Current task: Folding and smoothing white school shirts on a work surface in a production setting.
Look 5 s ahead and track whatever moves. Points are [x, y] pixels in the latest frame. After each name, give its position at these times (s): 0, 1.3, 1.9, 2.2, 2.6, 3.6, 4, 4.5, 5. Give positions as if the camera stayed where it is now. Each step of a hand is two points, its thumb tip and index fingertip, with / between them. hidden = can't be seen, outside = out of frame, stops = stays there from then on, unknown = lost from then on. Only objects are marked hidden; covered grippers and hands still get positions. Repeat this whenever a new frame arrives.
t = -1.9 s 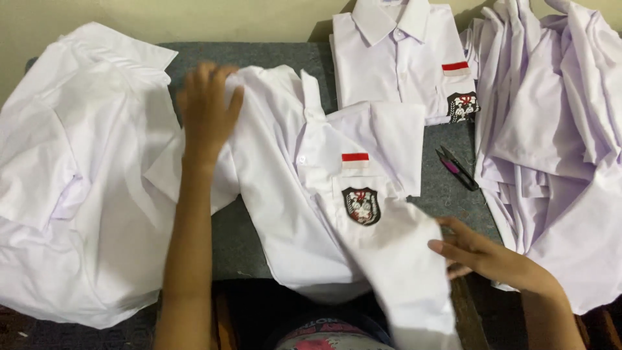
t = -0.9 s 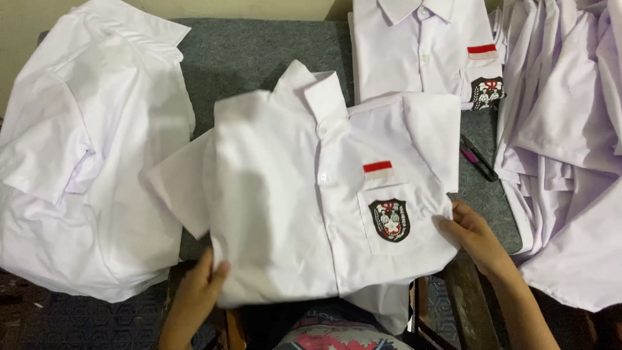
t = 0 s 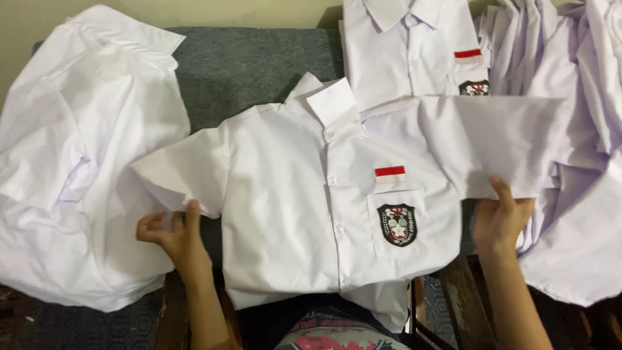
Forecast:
white short-sleeved school shirt with badge: [333, 199] [334, 201] [334, 185] stops
left hand: [191, 203]/[158, 219] [257, 122]/[238, 121] [252, 96]/[241, 105] [290, 128]/[292, 116] [272, 143]/[273, 116] [318, 56]/[321, 60] [320, 55]/[326, 62] [341, 74]/[335, 68] [325, 66]/[320, 52]
right hand: [490, 177]/[522, 161] [397, 111]/[414, 98] [431, 93]/[440, 91] [403, 117]/[404, 114] [352, 209]/[339, 181] [360, 77]/[357, 72] [361, 81]/[352, 82] [345, 82]/[346, 95] [341, 98]/[357, 78]

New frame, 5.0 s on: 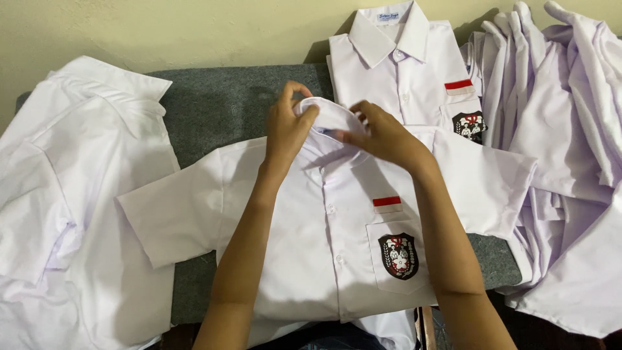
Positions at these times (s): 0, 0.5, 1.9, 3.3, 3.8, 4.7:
left hand: [317, 110]/[311, 95] [301, 104]/[298, 92] [282, 100]/[287, 98] [319, 116]/[321, 125] [314, 111]/[319, 119] [313, 106]/[320, 118]
right hand: [336, 141]/[350, 117] [359, 122]/[362, 126] [356, 123]/[352, 133] [339, 163]/[337, 148] [348, 160]/[345, 155] [365, 157]/[366, 130]

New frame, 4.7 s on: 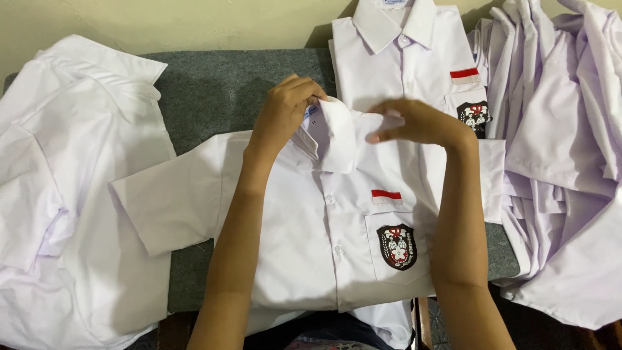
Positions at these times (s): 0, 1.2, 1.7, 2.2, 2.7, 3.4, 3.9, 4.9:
left hand: [317, 93]/[323, 106] [338, 112]/[338, 113] [304, 117]/[296, 106] [302, 106]/[308, 103] [298, 122]/[314, 116] [313, 103]/[311, 120] [309, 141]/[297, 125] [315, 126]/[312, 102]
right hand: [368, 147]/[369, 120] [343, 127]/[363, 132] [355, 131]/[366, 131] [334, 125]/[334, 118] [346, 119]/[350, 120] [339, 131]/[339, 126] [336, 120]/[340, 124] [346, 106]/[349, 104]

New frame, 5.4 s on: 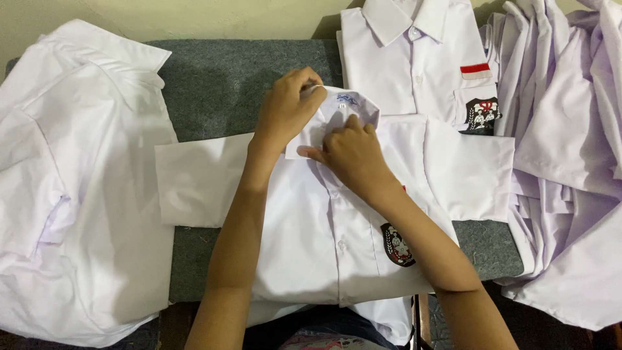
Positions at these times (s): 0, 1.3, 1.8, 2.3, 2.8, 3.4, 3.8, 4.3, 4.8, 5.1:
left hand: [319, 93]/[321, 94] [310, 99]/[314, 98] [326, 95]/[331, 88] [293, 99]/[293, 121] [293, 137]/[287, 140] [278, 119]/[269, 122] [275, 122]/[264, 131] [273, 123]/[265, 129] [301, 94]/[317, 96] [301, 103]/[307, 100]
right hand: [301, 153]/[341, 155] [329, 119]/[337, 110] [348, 94]/[347, 89] [374, 117]/[371, 118] [386, 108]/[386, 109] [382, 116]/[381, 111] [373, 113]/[376, 106] [382, 117]/[384, 106] [302, 123]/[311, 113] [305, 123]/[311, 117]

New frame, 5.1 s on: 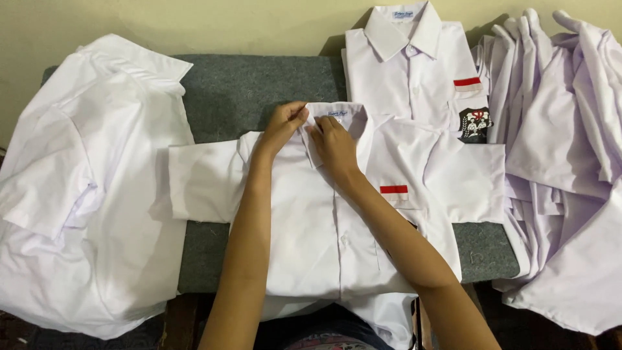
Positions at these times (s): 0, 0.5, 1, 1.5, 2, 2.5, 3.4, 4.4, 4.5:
left hand: [307, 112]/[313, 109] [310, 108]/[313, 112] [315, 104]/[316, 104] [314, 102]/[320, 107] [314, 102]/[317, 108] [328, 106]/[325, 108] [333, 107]/[329, 108] [274, 132]/[260, 140] [266, 123]/[253, 138]
right hand: [310, 128]/[316, 123] [310, 129]/[317, 133] [376, 100]/[365, 91] [366, 97]/[366, 113] [367, 97]/[365, 111] [348, 106]/[352, 106] [357, 96]/[351, 108] [418, 128]/[431, 126] [420, 124]/[435, 121]

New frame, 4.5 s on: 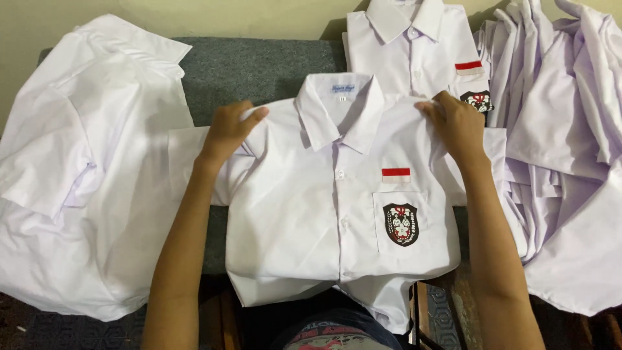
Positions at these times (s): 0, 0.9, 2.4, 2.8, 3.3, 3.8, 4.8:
left hand: [266, 106]/[253, 122] [228, 100]/[215, 104] [356, 106]/[340, 109] [360, 113]/[365, 83] [359, 117]/[362, 89] [318, 107]/[313, 81] [301, 97]/[302, 79]
right hand: [420, 109]/[436, 106] [424, 102]/[444, 107] [311, 258]/[297, 218] [315, 240]/[301, 215] [311, 257]/[299, 218] [326, 182]/[322, 153] [389, 214]/[377, 196]

